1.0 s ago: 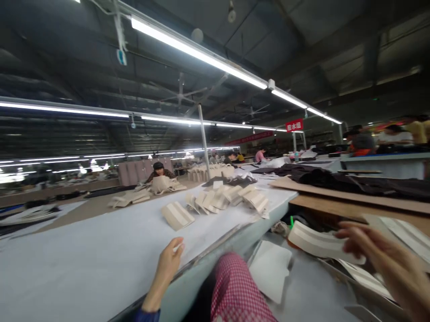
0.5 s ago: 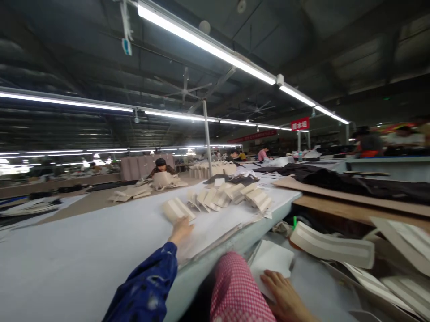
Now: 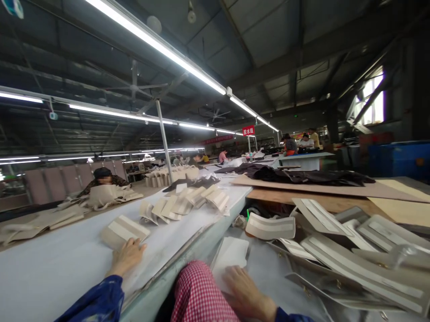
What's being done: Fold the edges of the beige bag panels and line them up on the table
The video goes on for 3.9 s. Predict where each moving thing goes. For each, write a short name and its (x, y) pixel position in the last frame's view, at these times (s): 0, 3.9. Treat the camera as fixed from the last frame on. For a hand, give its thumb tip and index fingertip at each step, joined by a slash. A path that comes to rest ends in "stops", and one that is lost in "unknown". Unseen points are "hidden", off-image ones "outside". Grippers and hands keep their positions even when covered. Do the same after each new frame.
flat beige rounded bag panel: (229, 263) (234, 273)
right hand: (222, 297)/(222, 280) (230, 263)/(233, 260)

